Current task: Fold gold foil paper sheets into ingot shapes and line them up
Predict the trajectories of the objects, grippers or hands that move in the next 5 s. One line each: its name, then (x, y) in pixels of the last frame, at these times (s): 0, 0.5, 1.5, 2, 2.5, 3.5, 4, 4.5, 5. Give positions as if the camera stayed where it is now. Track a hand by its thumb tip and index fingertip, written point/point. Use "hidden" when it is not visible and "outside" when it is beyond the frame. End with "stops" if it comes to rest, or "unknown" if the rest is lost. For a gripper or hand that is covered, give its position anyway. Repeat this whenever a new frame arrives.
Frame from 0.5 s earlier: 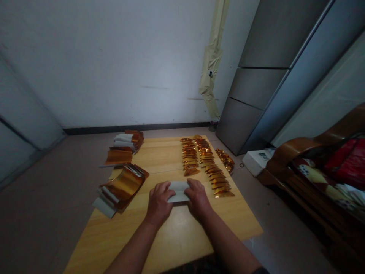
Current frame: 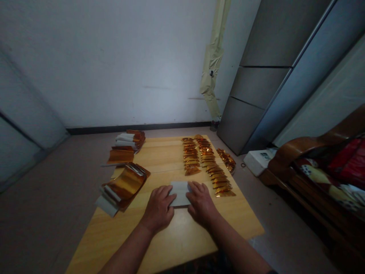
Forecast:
left hand: (170, 206)/(177, 196) (176, 194)/(176, 200) (174, 195)/(179, 191) (177, 197)/(180, 194) (177, 204)/(181, 193) stops
right hand: (189, 205)/(186, 198) (188, 198)/(186, 198) (186, 192)/(185, 195) (186, 202)/(186, 200) (189, 208)/(187, 205) (187, 203)/(185, 200) (188, 198)/(186, 200) stops

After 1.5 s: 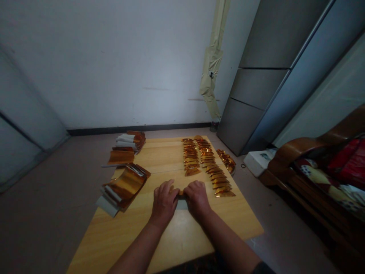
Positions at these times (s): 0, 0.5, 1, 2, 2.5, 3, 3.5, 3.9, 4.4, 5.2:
left hand: (174, 196)/(179, 191) (177, 197)/(180, 194) (177, 204)/(181, 194) (178, 201)/(182, 195) (178, 204)/(183, 195) (181, 203)/(182, 198) (179, 202)/(182, 196) (179, 206)/(183, 201) (178, 207)/(181, 205) (178, 208)/(180, 206)
right hand: (186, 192)/(185, 196) (185, 202)/(186, 200) (189, 208)/(187, 206) (187, 203)/(185, 201) (188, 199)/(186, 201) (187, 198)/(186, 201) (189, 197)/(187, 200) (185, 195)/(186, 196) (187, 193)/(186, 194) (191, 198)/(188, 200)

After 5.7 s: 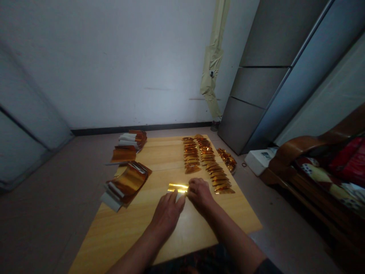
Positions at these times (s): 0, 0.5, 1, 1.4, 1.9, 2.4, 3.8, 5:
left hand: (179, 204)/(184, 197) (177, 204)/(184, 197) (179, 204)/(184, 198) (177, 193)/(178, 192) (177, 194)/(179, 193) (178, 198)/(180, 195) (179, 196)/(179, 196) (175, 201)/(180, 196)
right hand: (189, 191)/(187, 193) (189, 193)/(188, 193) (193, 190)/(189, 189) (187, 198)/(184, 199) (183, 196)/(179, 195) (187, 197)/(186, 199) (183, 194)/(180, 193) (183, 190)/(184, 191)

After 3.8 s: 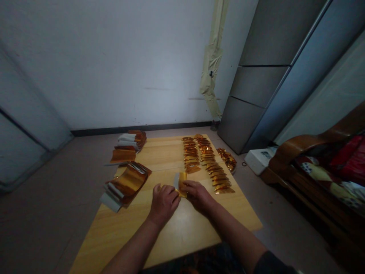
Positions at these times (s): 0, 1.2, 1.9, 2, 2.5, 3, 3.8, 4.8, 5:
left hand: (179, 196)/(179, 196) (175, 201)/(180, 196) (175, 201)/(180, 195) (175, 202)/(181, 195) (176, 202)/(181, 197) (177, 200)/(180, 197) (172, 191)/(173, 194) (176, 192)/(176, 192) (176, 192)/(176, 192)
right hand: (183, 194)/(180, 193) (183, 190)/(184, 191) (183, 189)/(183, 190) (183, 189)/(183, 190) (187, 190)/(183, 188) (187, 187)/(183, 187) (182, 196)/(185, 197) (182, 194)/(183, 194) (183, 192)/(184, 194)

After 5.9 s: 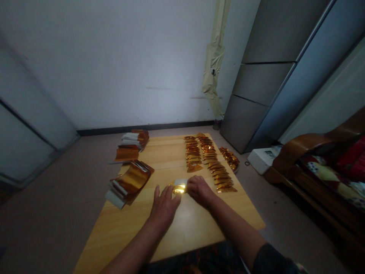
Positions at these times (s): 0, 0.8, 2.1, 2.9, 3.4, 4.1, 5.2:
left hand: (174, 200)/(179, 194) (178, 199)/(181, 190) (172, 192)/(174, 192) (173, 194)/(178, 182) (173, 196)/(173, 194) (174, 193)/(179, 182) (176, 192)/(176, 190)
right hand: (185, 190)/(185, 191) (188, 184)/(187, 186) (182, 199)/(179, 199) (183, 193)/(177, 197) (180, 192)/(179, 195) (178, 190)/(180, 192) (186, 189)/(180, 188)

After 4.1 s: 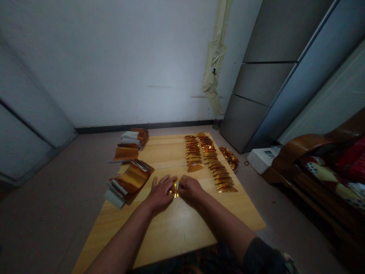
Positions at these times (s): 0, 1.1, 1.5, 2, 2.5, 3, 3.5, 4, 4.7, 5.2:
gold foil paper sheet with white backing: (176, 190) (178, 188) (178, 185) (179, 186) (179, 183) (179, 181) (180, 181) (180, 181) (180, 187) (181, 186)
left hand: (174, 192)/(179, 182) (176, 191)/(176, 189) (176, 192)/(177, 187) (175, 188)/(178, 184) (175, 183)/(175, 184) (173, 181)/(176, 179) (174, 180)/(176, 179) (175, 180)/(176, 181) (174, 191)/(176, 192) (176, 189)/(175, 191)
right hand: (178, 189)/(181, 192) (186, 188)/(181, 187) (179, 196)/(177, 194) (182, 195)/(183, 193) (185, 187)/(184, 189) (187, 183)/(186, 184) (186, 182)/(187, 181) (187, 181)/(186, 182) (188, 188)/(187, 192) (186, 187)/(187, 191)

